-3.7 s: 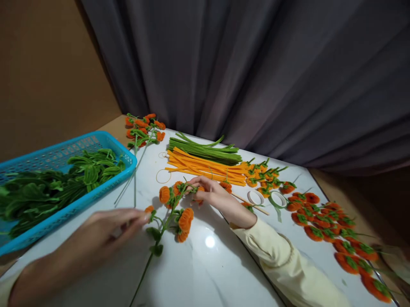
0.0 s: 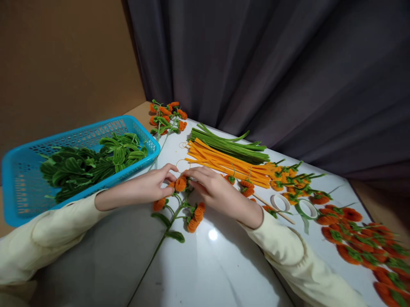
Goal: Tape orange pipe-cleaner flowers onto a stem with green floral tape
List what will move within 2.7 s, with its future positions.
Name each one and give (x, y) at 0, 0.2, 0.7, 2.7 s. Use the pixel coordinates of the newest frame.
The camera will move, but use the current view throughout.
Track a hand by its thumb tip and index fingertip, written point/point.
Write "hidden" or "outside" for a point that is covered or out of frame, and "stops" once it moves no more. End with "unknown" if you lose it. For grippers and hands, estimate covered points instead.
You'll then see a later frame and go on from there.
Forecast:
right hand: (193, 181)/(182, 178) (178, 182)/(175, 182) (199, 192)/(190, 189) (229, 221)/(218, 212)

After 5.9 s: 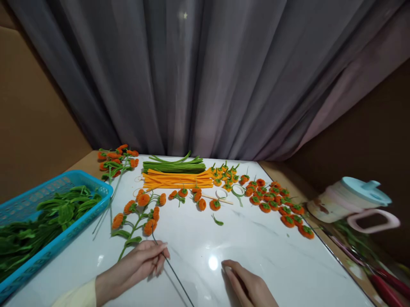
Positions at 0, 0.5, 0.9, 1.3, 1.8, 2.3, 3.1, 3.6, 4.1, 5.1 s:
green stem wire: (174, 273) (178, 280) (174, 275) (176, 279) (174, 275) (175, 279) (172, 276) (169, 270) (170, 272) (179, 290)
green floral tape roll: (238, 190) (238, 190) (238, 190) (238, 190) (239, 192) (226, 211) (176, 260) (184, 256) (184, 256) (200, 245)
small green bud sprig: (181, 200) (181, 200) (181, 200) (181, 200) (181, 200) (181, 200) (181, 200) (178, 200) (179, 205) (186, 219)
left hand: (166, 241)/(166, 256) (167, 244)/(168, 258) (168, 245)/(169, 258) (169, 247)/(168, 259) (169, 248)/(169, 260) (168, 249)/(169, 262) (168, 251)/(177, 248) (168, 251)/(174, 252) (168, 250)/(173, 255) (171, 252)/(173, 268)

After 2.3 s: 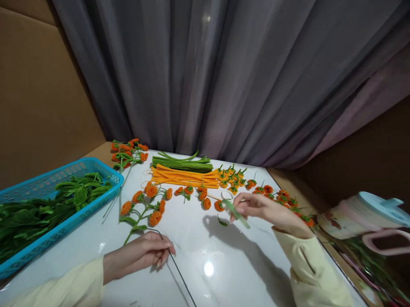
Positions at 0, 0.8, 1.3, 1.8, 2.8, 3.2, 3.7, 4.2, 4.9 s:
green stem wire: (178, 269) (175, 267) (172, 261) (173, 262) (181, 281) (201, 281) (206, 278) (206, 280) (202, 279)
green floral tape roll: (233, 211) (179, 252) (187, 250) (187, 250) (203, 241) (209, 246) (211, 249) (215, 249) (221, 250)
small green bud sprig: (186, 197) (186, 197) (184, 196) (185, 201) (191, 215) stops
left hand: (173, 240)/(172, 253) (173, 242)/(180, 241) (173, 242)/(178, 245) (173, 242)/(177, 247) (176, 243)/(176, 259) (198, 236)/(197, 244) (203, 229)/(202, 250) (203, 235)/(202, 249) (202, 238)/(201, 247)
right hand: (235, 209)/(235, 210) (179, 255)/(181, 250) (188, 209)/(182, 208) (190, 206)/(187, 202) (204, 237)/(199, 242) (209, 239)/(204, 241) (212, 241)/(203, 237) (210, 242)/(203, 238) (217, 227)/(212, 225)

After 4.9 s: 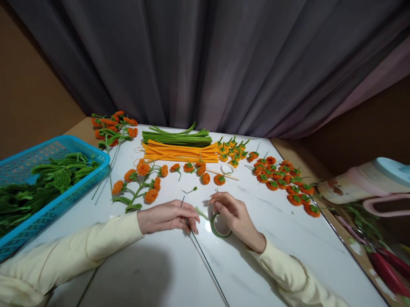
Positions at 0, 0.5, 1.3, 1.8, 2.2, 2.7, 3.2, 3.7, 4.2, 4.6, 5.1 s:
green stem wire: (202, 252) (206, 250) (203, 246) (131, 153) (105, 251) (139, 258) (147, 249) (147, 253) stops
green floral tape roll: (221, 223) (210, 217) (227, 218) (255, 189) (249, 224) (229, 236) (231, 234) (228, 235) (224, 236) (224, 239) (226, 241)
left hand: (201, 214)/(200, 222) (196, 213)/(204, 211) (198, 203)/(201, 210) (133, 77)/(148, 72) (200, 220)/(208, 219) (209, 225)/(208, 228) (206, 218)/(208, 212) (212, 217)/(206, 224) stops
right hand: (217, 203)/(211, 200) (208, 210)/(208, 216) (230, 178)/(218, 194) (259, 152)/(252, 165) (225, 221)/(229, 205) (221, 219)/(218, 224) (216, 210)/(215, 220) (211, 215)/(212, 221) (212, 215)/(212, 224) (212, 216)/(213, 221) (213, 218)/(214, 217)

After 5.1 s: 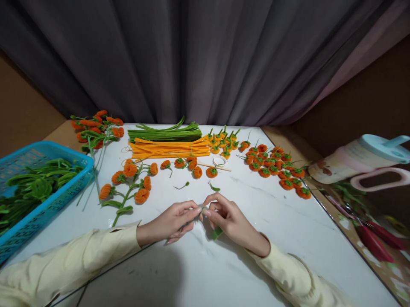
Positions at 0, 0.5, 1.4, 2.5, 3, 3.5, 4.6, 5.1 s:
green stem wire: (136, 254) (136, 255) (136, 246) (132, 242) (132, 243) (136, 242) (136, 247) (131, 253)
green floral tape roll: (217, 232) (217, 232) (219, 223) hidden (218, 215) (218, 214) (224, 223) (224, 222)
left hand: (201, 209)/(201, 219) (203, 214)/(202, 212) (198, 210)/(200, 203) (196, 199)/(194, 200) (197, 204)/(196, 197) (189, 205)/(195, 199) (191, 210)/(192, 211) (196, 211)/(198, 212)
right hand: (203, 210)/(205, 210) (203, 209)/(205, 208) (198, 197)/(200, 196) (205, 197)/(198, 199) (201, 195)/(201, 198) (198, 196)/(202, 198) (197, 198)/(203, 198) (198, 201)/(193, 189)

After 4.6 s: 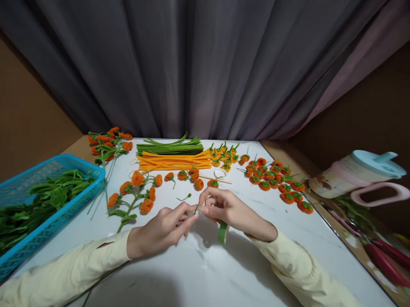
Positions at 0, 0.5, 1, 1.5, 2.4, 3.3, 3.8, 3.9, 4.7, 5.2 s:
green stem wire: (141, 254) (137, 258) (141, 254) (143, 260) (176, 246) (169, 253) (160, 239) (159, 238) (162, 237) (158, 233)
green floral tape roll: (223, 232) (222, 231) (221, 232) (220, 240) (226, 224) (227, 210) (229, 205) (231, 204) (227, 210) (230, 210)
left hand: (193, 220)/(193, 221) (197, 221)/(199, 222) (198, 226)/(198, 218) (192, 219)/(195, 224) (210, 186)/(204, 193) (211, 194)/(208, 202) (206, 187)/(206, 179) (206, 189)/(207, 170) (212, 179)/(213, 183) (220, 181)/(217, 196)
right hand: (198, 208)/(203, 208) (199, 211)/(194, 200) (198, 207)/(189, 206) (198, 209)/(192, 213) (212, 187)/(207, 198) (218, 176)/(212, 184) (218, 176)/(212, 180) (218, 176)/(213, 179) (222, 173)/(219, 180) (220, 181)/(215, 178)

